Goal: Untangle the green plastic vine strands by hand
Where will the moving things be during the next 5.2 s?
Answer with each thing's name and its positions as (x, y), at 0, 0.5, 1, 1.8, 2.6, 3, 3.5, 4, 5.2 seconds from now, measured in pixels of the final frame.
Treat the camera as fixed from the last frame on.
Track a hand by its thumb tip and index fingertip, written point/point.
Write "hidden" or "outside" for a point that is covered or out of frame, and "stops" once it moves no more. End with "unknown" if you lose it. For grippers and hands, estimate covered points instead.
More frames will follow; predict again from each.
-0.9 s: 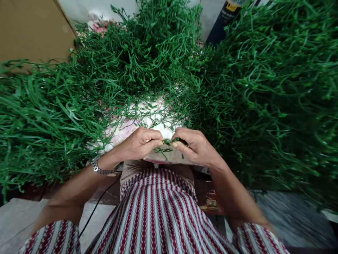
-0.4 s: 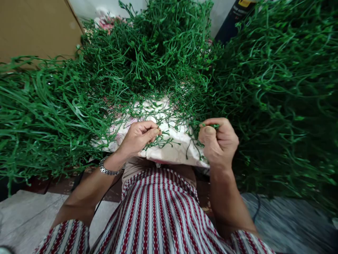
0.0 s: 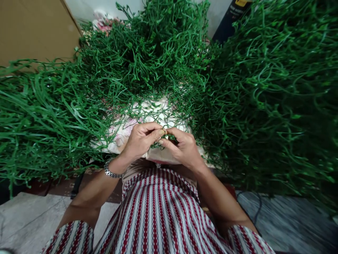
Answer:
small bunch of green plastic vine strands: (163, 140) (162, 144) (153, 136) (161, 140) (166, 143) (166, 145) (164, 155) (161, 161) (162, 159)
left hand: (166, 132)/(163, 137) (162, 124)/(160, 132) (154, 116)/(151, 124) (155, 141)/(155, 141) (160, 144)/(160, 144) (159, 144)/(159, 148) (159, 151)/(152, 158) (157, 153)/(148, 160) (160, 156)/(143, 158)
right hand: (160, 141)/(161, 136) (160, 138)/(163, 142) (185, 134)/(180, 135) (161, 142)/(162, 142) (161, 146)/(157, 141) (163, 146)/(162, 145) (159, 156)/(163, 158) (158, 164)/(164, 164) (160, 162)/(168, 163)

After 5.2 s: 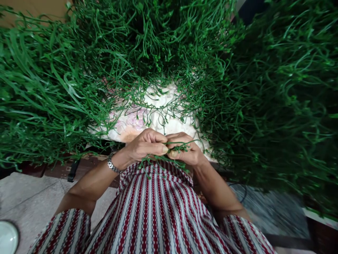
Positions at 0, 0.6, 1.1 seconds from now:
small bunch of green plastic vine strands: (171, 152) (170, 138) (168, 137)
left hand: (170, 149)/(149, 150) (169, 126)/(153, 136) (174, 117)/(157, 127)
right hand: (168, 156)/(175, 157) (161, 140)/(168, 137) (165, 134)/(168, 141)

